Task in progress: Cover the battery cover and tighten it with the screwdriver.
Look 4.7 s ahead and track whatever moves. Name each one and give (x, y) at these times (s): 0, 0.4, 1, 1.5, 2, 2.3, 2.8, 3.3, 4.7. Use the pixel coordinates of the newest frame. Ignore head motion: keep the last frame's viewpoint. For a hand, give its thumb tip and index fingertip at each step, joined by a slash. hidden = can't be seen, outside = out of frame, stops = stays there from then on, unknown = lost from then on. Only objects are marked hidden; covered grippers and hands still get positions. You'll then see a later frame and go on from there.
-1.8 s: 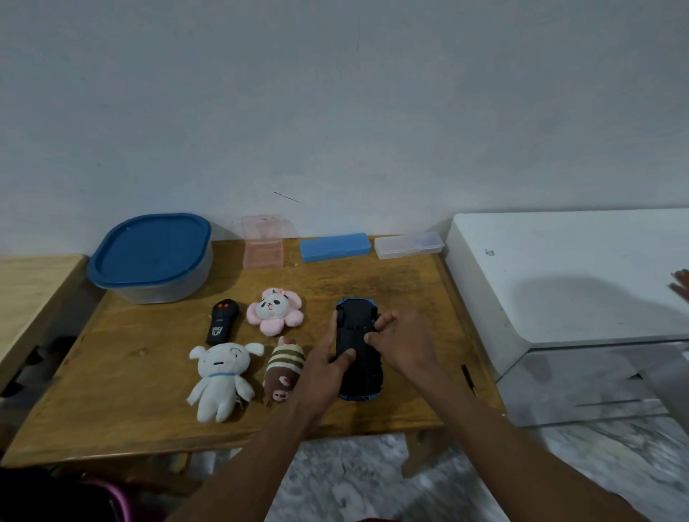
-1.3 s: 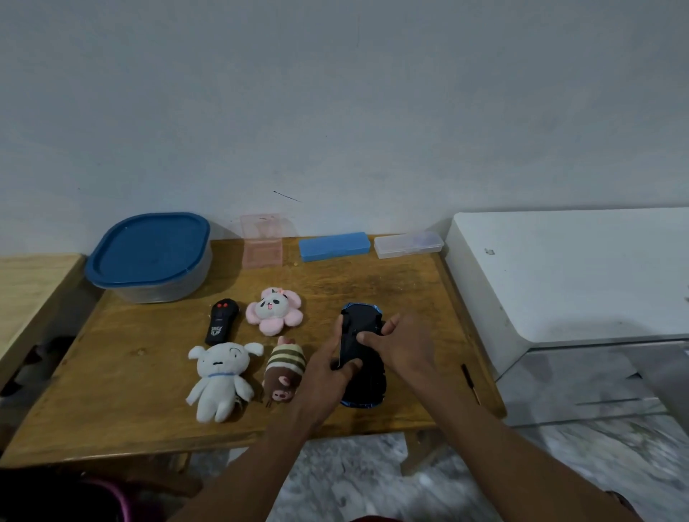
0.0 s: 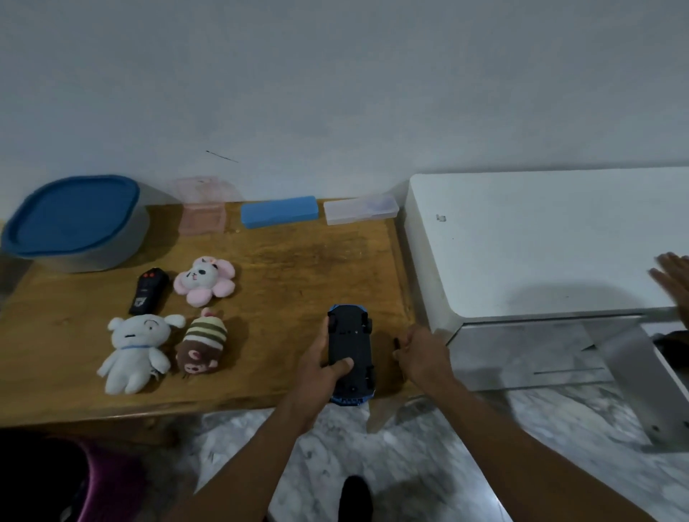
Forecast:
blue toy car: (350, 353) (351, 358) (332, 331) (299, 294) (264, 280) (264, 280) (264, 283) (265, 283) (282, 294)
small black screwdriver: (397, 347) (394, 344) (382, 302) (307, 241) (268, 236) (251, 233) (254, 237) (253, 237) (262, 238)
left hand: (350, 360)/(327, 317) (351, 375)/(327, 322) (335, 356)/(309, 293) (300, 322)/(280, 252) (267, 304)/(248, 235) (266, 303)/(245, 238) (266, 305)/(245, 238) (268, 305)/(244, 239) (280, 316)/(263, 254)
right hand: (398, 351)/(403, 347) (400, 353)/(399, 348) (382, 300)/(385, 283) (322, 242)/(326, 231) (290, 235)/(304, 238) (278, 231)/(281, 235) (282, 233)/(283, 238) stops

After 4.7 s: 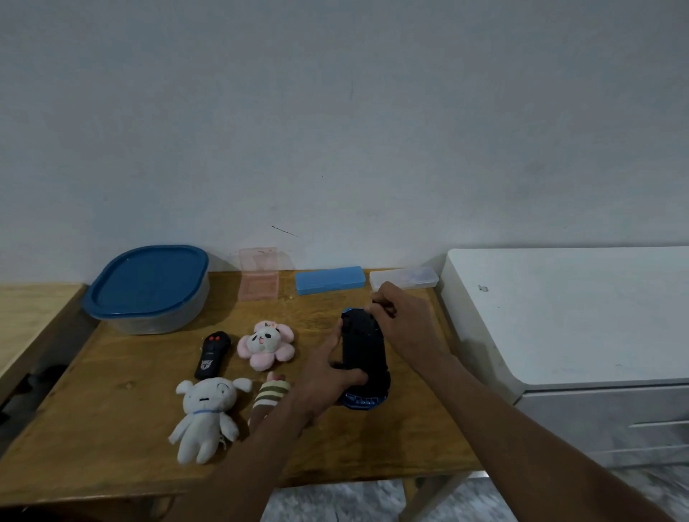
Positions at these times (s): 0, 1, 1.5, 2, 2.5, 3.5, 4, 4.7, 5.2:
blue toy car: (364, 357) (362, 355) (361, 355) (357, 357) (357, 355) (358, 361) (356, 368) (360, 379) (365, 394)
small black screwdriver: (375, 305) (372, 301) (370, 299) (372, 302) (371, 304) (366, 311) (365, 319) (369, 329) (404, 334)
left hand: (366, 379)/(342, 319) (367, 375)/(343, 318) (364, 377)/(341, 318) (362, 378)/(338, 319) (360, 378)/(335, 320) (357, 384)/(335, 325) (353, 393)/(333, 332) (358, 407)/(336, 343) (373, 419)/(370, 399)
right hand: (368, 302)/(375, 307) (367, 299)/(369, 302) (366, 298)/(366, 294) (365, 300)/(371, 303) (365, 304)/(373, 306) (364, 314)/(367, 311) (358, 321)/(361, 312) (362, 330)/(368, 320) (396, 336)/(403, 325)

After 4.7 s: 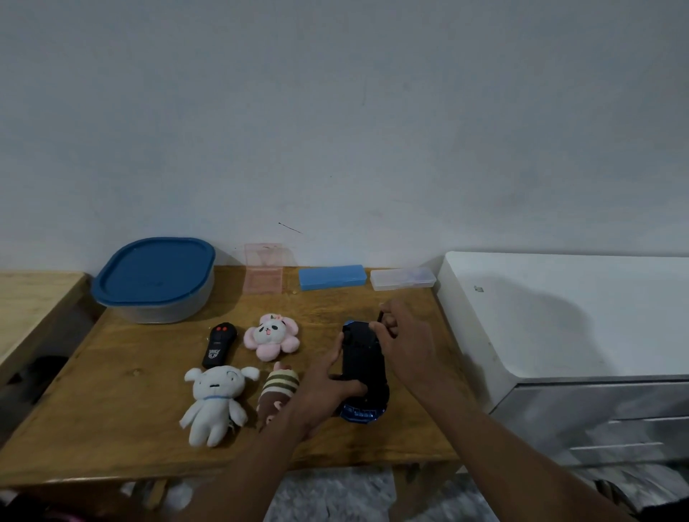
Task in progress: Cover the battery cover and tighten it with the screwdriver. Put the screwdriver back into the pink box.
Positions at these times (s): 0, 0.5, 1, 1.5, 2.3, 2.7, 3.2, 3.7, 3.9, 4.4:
blue toy car: (365, 369) (368, 384) (374, 378) (349, 375) (349, 375) (349, 375) (348, 383) stops
small black screwdriver: (379, 320) (414, 325) (437, 333) (407, 318) (424, 331) (427, 331) (396, 309) (289, 268) (264, 257) (260, 266)
left hand: (367, 392)/(345, 333) (379, 405)/(376, 386) (391, 383)/(396, 378) (370, 359)/(367, 365) (374, 371)/(332, 343) (380, 363)/(329, 347) (334, 338)/(321, 320) (256, 286)/(250, 272) (242, 275)/(238, 267) (246, 282)/(245, 274)
right hand: (373, 320)/(378, 311) (404, 327)/(410, 316) (426, 334)/(434, 323) (400, 322)/(404, 311) (416, 335)/(422, 325) (419, 336)/(425, 324) (393, 313)/(390, 304) (289, 268)/(290, 271) (265, 258)/(269, 260) (273, 269)/(272, 268)

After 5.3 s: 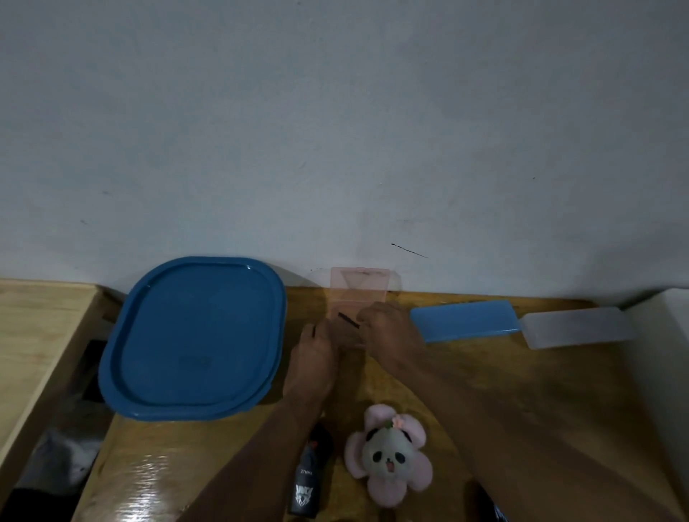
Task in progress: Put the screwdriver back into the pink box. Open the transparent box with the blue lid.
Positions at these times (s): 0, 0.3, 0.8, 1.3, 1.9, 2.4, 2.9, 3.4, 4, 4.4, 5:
left hand: (327, 338)/(328, 326) (324, 343)/(327, 327) (338, 341)/(338, 334) (336, 332)/(341, 351) (335, 335)/(340, 344) (339, 344)/(339, 344) (265, 407)/(242, 372) (133, 424)/(112, 384) (133, 361)/(113, 331) (150, 340)/(129, 327) (138, 341)/(115, 320)
right hand: (365, 326)/(359, 325) (389, 303)/(396, 289) (390, 322)/(384, 307) (378, 339)/(375, 316) (379, 330)/(378, 316) (389, 340)/(386, 342) (326, 407)/(330, 409) (245, 410)/(259, 406) (246, 363)/(268, 355) (254, 336)/(273, 346) (264, 341)/(265, 349)

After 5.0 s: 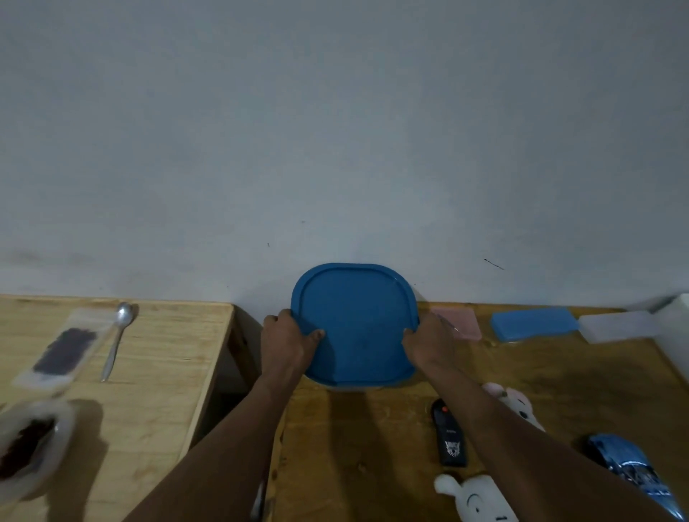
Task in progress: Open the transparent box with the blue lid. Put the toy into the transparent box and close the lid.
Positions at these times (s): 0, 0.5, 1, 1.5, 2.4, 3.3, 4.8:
blue container lid: (355, 324) (360, 366) (354, 510) outside (338, 489) stops
black remote control: (449, 434) (449, 434) (449, 434) (449, 434) (449, 434) (449, 409) (328, 320)
pink flower panda plush: (516, 405) (516, 405) (516, 405) (516, 405) (516, 405) (498, 412) (373, 325)
left hand: (320, 328)/(294, 315) (316, 386)/(293, 358) outside/(279, 519) outside/(259, 519) (461, 464)/(453, 422) (466, 421)/(452, 392) (342, 331)/(333, 300)
right hand: (408, 328)/(409, 335) (431, 379)/(423, 372) outside/(440, 487) outside (535, 469)/(533, 432) (504, 427)/(495, 390) (372, 338)/(371, 304)

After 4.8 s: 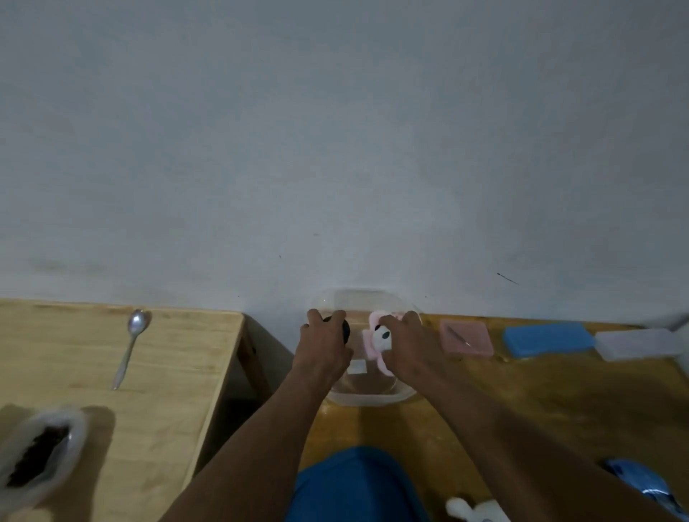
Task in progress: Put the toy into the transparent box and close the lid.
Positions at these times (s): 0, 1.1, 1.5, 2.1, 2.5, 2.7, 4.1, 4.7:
white dog plush: (479, 512) (479, 512) (479, 512) (479, 512) outside outside (357, 358) (346, 334)
brown striped plush: outside outside outside outside outside outside (446, 381) (398, 346)
left hand: (353, 346)/(344, 314) (347, 335)/(343, 325) (375, 357)/(373, 344) outside/(507, 491) outside/(530, 521) outside/(510, 503) (383, 409)/(369, 349) (358, 359)/(349, 320)
right hand: (383, 354)/(382, 318) (377, 345)/(375, 311) (412, 360)/(415, 346) outside/(569, 515) outside/(592, 516) outside/(577, 505) (434, 412)/(437, 361) (385, 367)/(394, 321)

